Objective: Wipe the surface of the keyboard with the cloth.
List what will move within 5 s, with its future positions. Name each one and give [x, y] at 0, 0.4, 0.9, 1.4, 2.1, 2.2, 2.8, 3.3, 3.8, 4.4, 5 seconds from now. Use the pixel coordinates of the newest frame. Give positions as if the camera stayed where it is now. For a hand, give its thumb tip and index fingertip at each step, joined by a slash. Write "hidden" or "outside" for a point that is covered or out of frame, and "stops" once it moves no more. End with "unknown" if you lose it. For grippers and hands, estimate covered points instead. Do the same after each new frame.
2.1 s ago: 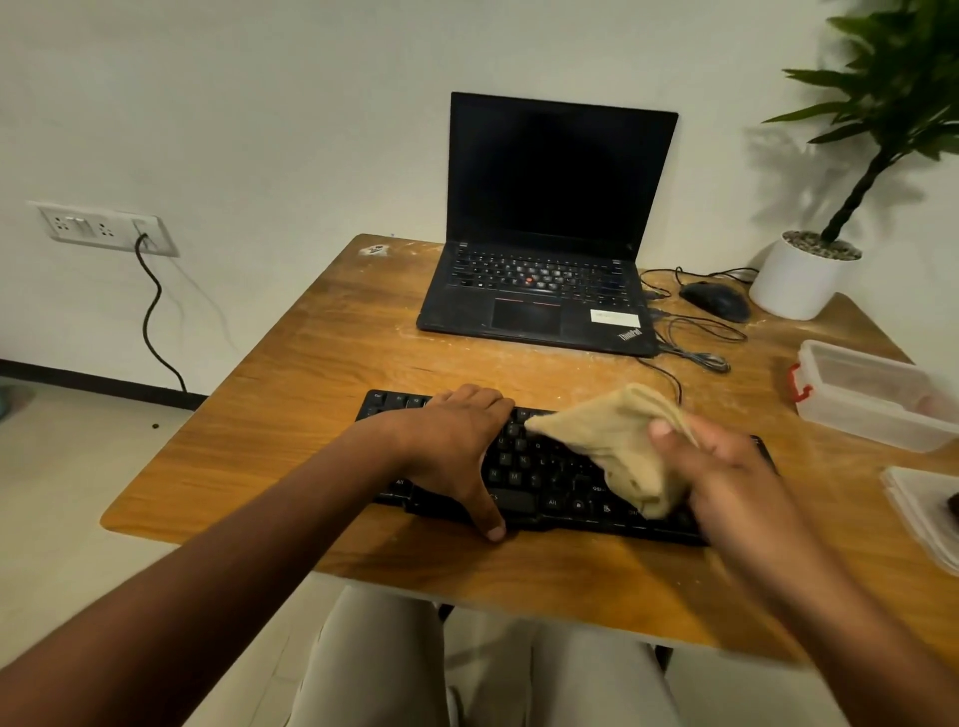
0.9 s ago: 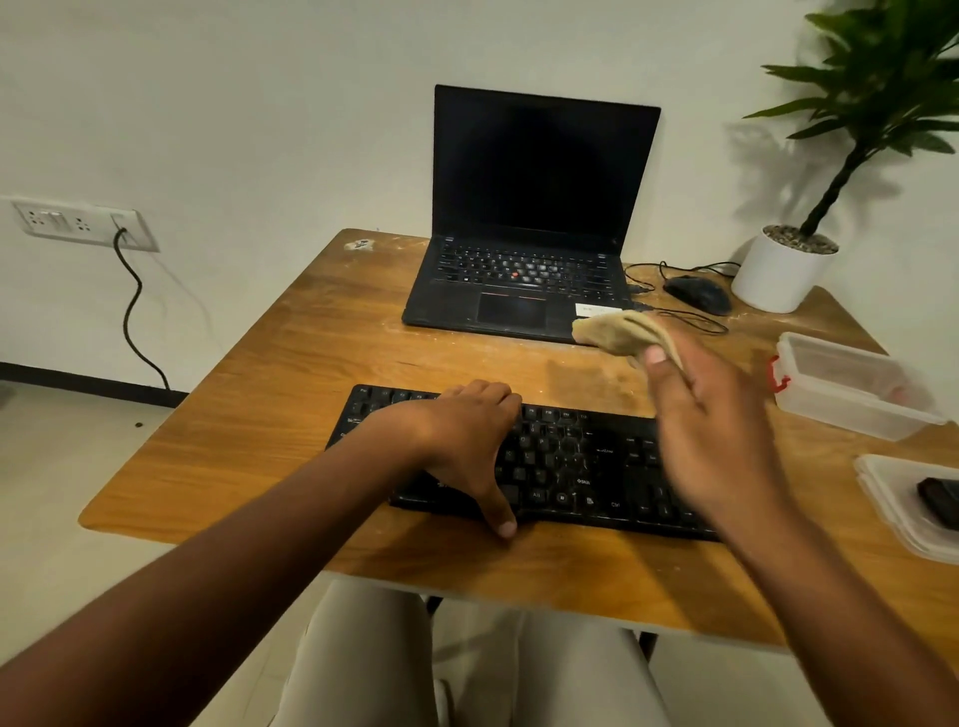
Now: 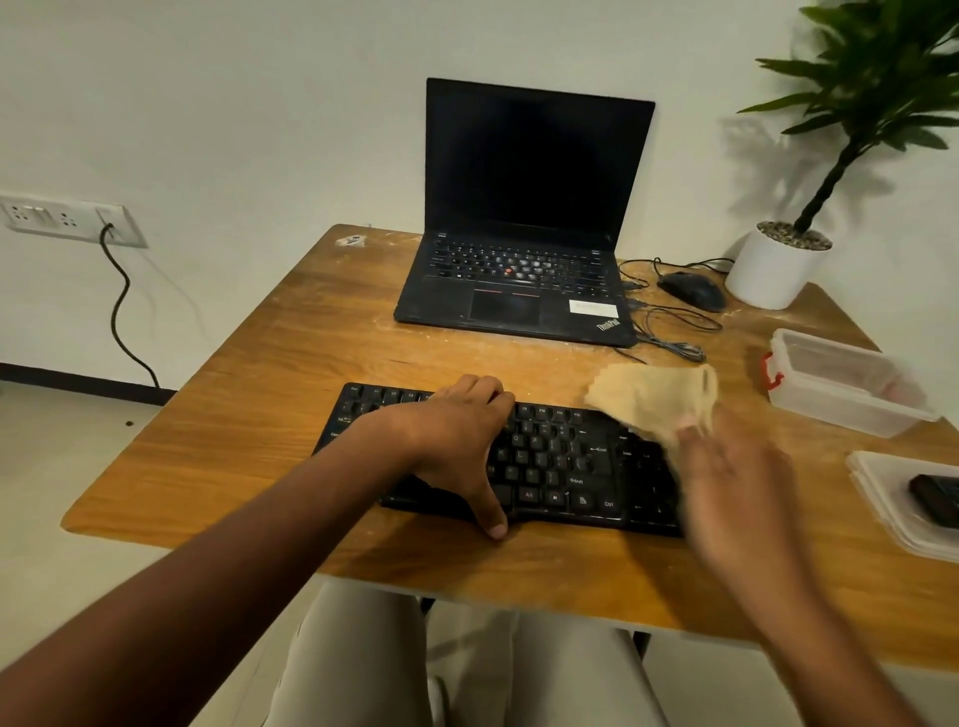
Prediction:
beige cleaning cloth: [656, 399] [588, 432] [591, 441] [650, 438] [651, 407] [641, 402] [669, 405] [617, 398] [613, 396] [719, 427] [641, 425]
left hand: [500, 528]/[518, 397] [499, 525]/[519, 395] [499, 526]/[519, 396] [498, 528]/[519, 397] [550, 533]/[567, 404] [551, 533]/[567, 404] [550, 536]/[568, 405] [551, 535]/[567, 414] [549, 535]/[566, 414] [550, 536]/[564, 406] [551, 533]/[566, 406]
right hand: [679, 424]/[653, 418] [565, 481]/[551, 419] [588, 505]/[566, 434] [650, 454]/[637, 401] [624, 435]/[623, 401] [605, 427]/[603, 400] [670, 432]/[659, 418] [594, 431]/[592, 438] [608, 426]/[600, 428] [710, 460]/[696, 419] [609, 464]/[611, 410]

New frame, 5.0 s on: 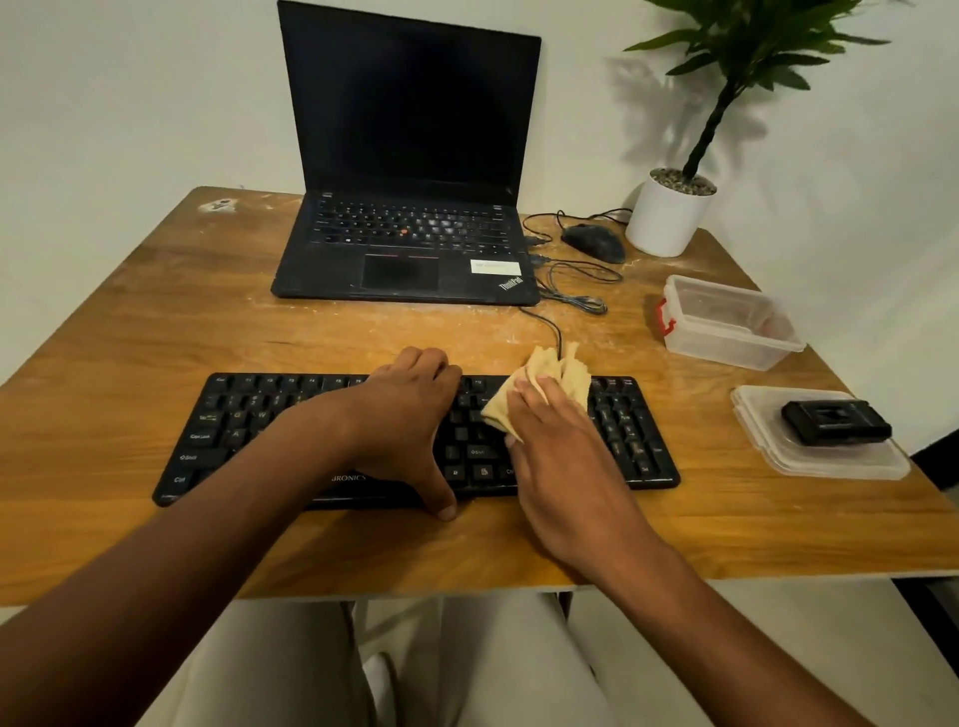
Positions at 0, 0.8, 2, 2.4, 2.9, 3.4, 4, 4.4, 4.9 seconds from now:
beige cleaning cloth: [539, 385] [589, 437] [633, 407] [669, 368] [638, 395] [610, 391] [609, 392] [614, 397] [601, 398]
left hand: [455, 509]/[467, 373] [454, 511]/[467, 373] [452, 511]/[465, 372] [536, 511]/[532, 374] [558, 507]/[556, 385] stops
right hand: [509, 429]/[511, 373] [613, 484]/[597, 409] [671, 428]/[647, 376] [707, 352]/[703, 305] [627, 424]/[621, 373] [624, 404]/[608, 362] [607, 427]/[600, 380] [614, 413]/[602, 377] [605, 431]/[579, 389]

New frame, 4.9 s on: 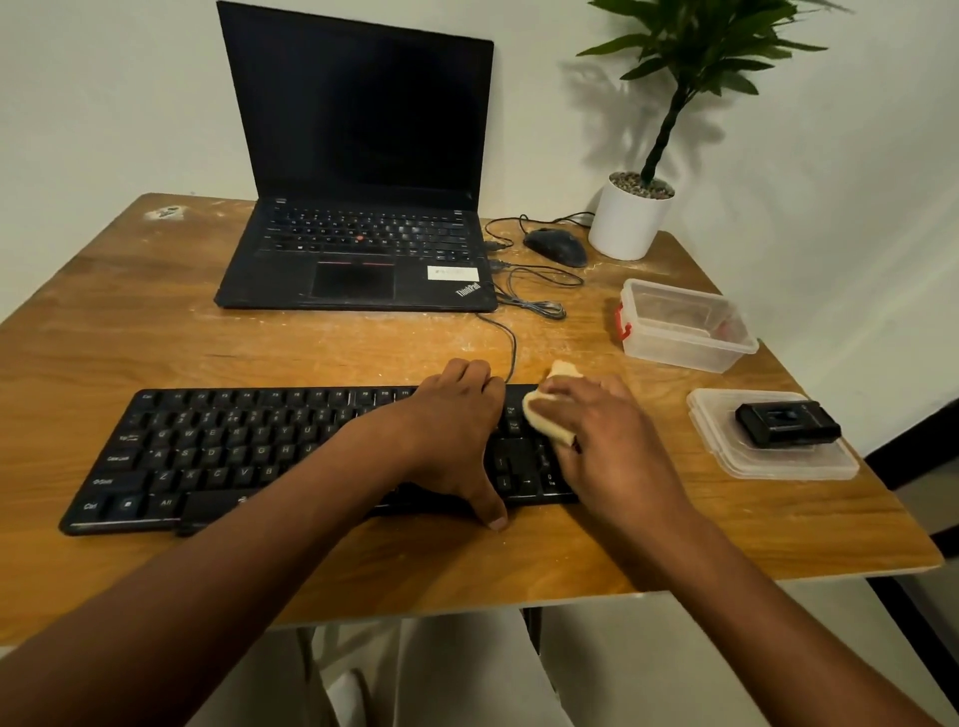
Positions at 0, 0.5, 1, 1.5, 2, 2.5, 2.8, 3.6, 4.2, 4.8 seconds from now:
beige cleaning cloth: [551, 406] [578, 422] [605, 430] [590, 414] [558, 410] [576, 431] [612, 437] [585, 435] [588, 462] [581, 393]
right hand: [556, 439]/[530, 397] [602, 491]/[558, 433] [631, 483]/[591, 425] [603, 457]/[569, 397] [567, 460]/[539, 406] [574, 520]/[536, 472] [634, 479]/[598, 424] [621, 477]/[563, 422] [627, 534]/[548, 476] [603, 438]/[556, 384]

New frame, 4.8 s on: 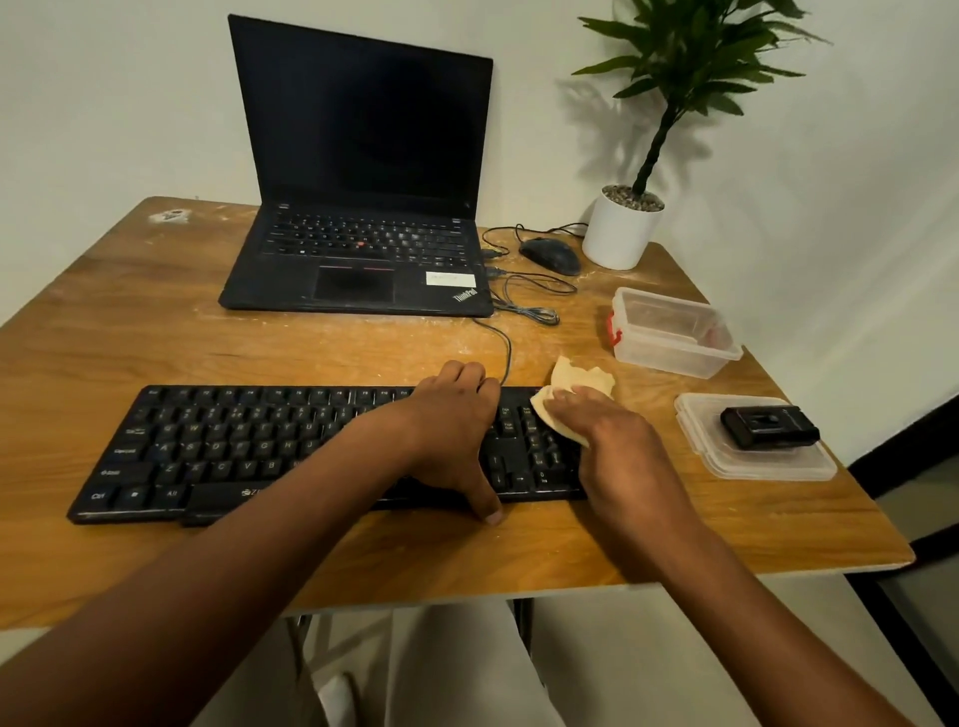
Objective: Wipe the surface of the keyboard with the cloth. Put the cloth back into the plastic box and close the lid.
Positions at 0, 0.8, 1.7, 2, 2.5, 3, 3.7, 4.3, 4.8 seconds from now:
beige cleaning cloth: [572, 394] [626, 440] [515, 379] [538, 378] [530, 369] [544, 341] [572, 339] [663, 309] [727, 268]
left hand: [497, 515]/[499, 388] [529, 489]/[529, 360] [497, 355]/[475, 347] [503, 357]/[511, 356] [502, 364]/[496, 322] [480, 333]/[510, 300] [519, 343]/[517, 301] [585, 325]/[590, 303] [658, 287]/[646, 260]
right hand: [593, 437]/[549, 385] [634, 397]/[610, 366] [563, 339]/[544, 318] [568, 318]/[537, 301] [555, 355]/[544, 315] [577, 349]/[582, 298] [608, 300]/[591, 272] [669, 313]/[648, 300] [719, 287]/[720, 287]

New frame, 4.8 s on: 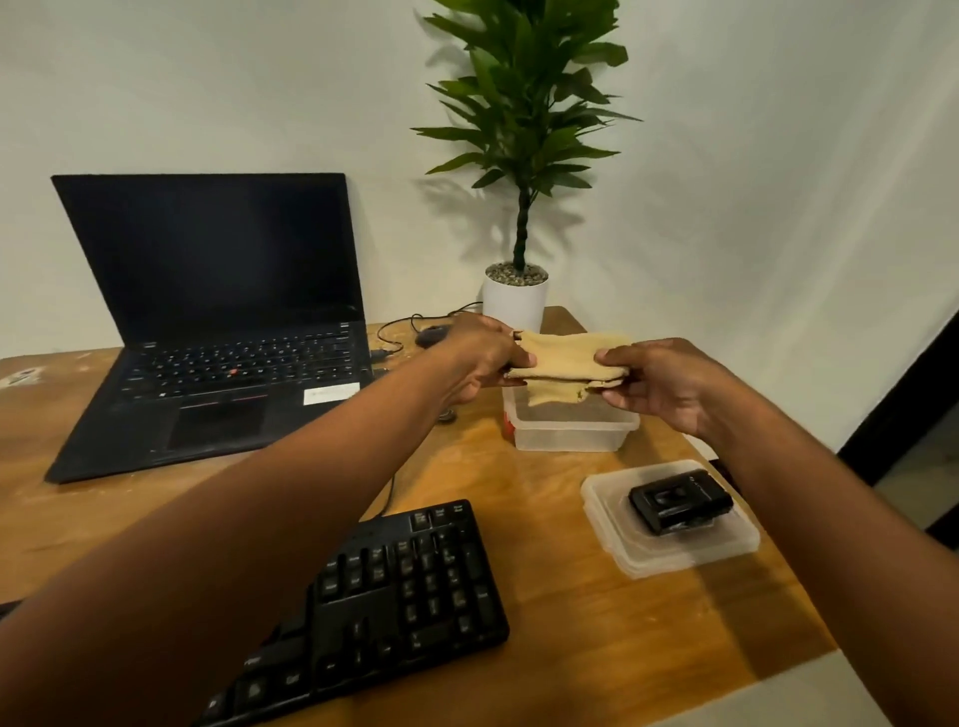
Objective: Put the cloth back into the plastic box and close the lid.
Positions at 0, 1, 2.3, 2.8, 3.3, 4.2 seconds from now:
beige cleaning cloth: [566, 361] [571, 406] [584, 434] stops
small black rectangular device: [680, 501] [680, 501] [693, 505] [664, 451] [575, 378] [570, 403]
left hand: [535, 371]/[521, 344] [536, 387]/[540, 354] [688, 515]/[650, 467] [646, 470]/[629, 442] [556, 387]/[548, 369] [555, 405]/[549, 369]
right hand: [593, 362]/[598, 359] [588, 394]/[600, 389] [715, 523]/[682, 451] [687, 476]/[662, 423] [597, 402]/[583, 362] [591, 414]/[578, 373]

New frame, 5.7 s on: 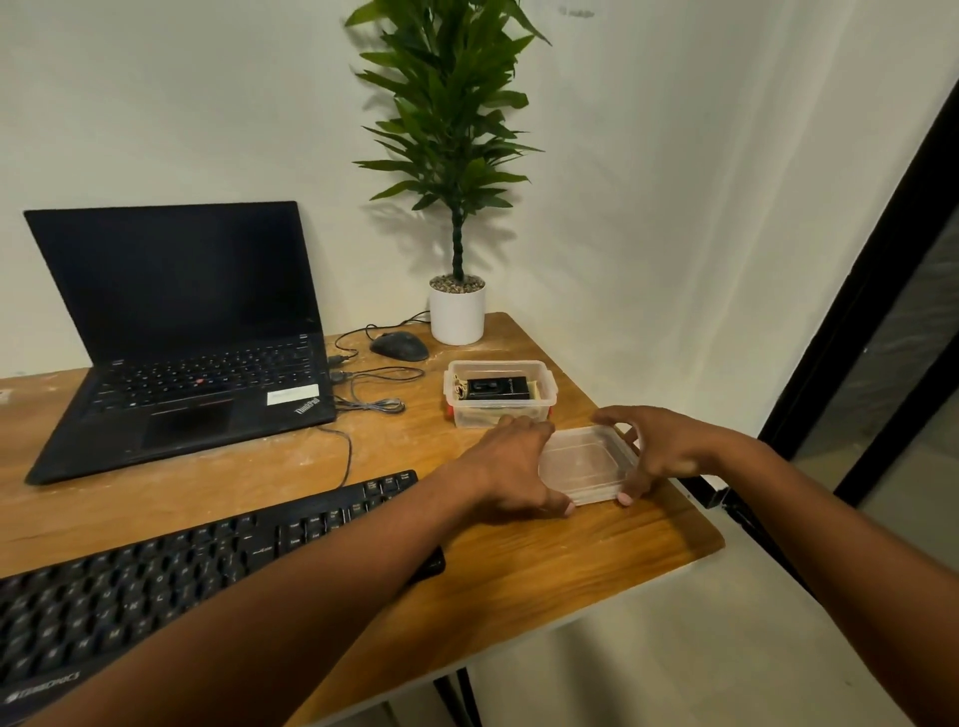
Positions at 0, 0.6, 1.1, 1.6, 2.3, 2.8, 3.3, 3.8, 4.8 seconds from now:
clear plastic lid: [584, 463] [508, 354] [497, 377] [501, 379] [499, 375] [497, 377] [496, 376] [497, 375] [479, 384]
left hand: [571, 507]/[552, 426] [485, 384]/[479, 316] [472, 404]/[468, 341] [478, 403]/[476, 346] [488, 405]/[467, 343] [455, 375]/[442, 385] [452, 382]/[442, 390] [455, 381]/[437, 375] [209, 436]/[181, 398]
right hand: [617, 501]/[593, 415] [531, 387]/[527, 318] [520, 400]/[518, 343] [526, 402]/[527, 352] [531, 402]/[520, 348] [535, 366]/[539, 373] [533, 368]/[547, 372] [531, 373]/[554, 365] [313, 428]/[340, 353]

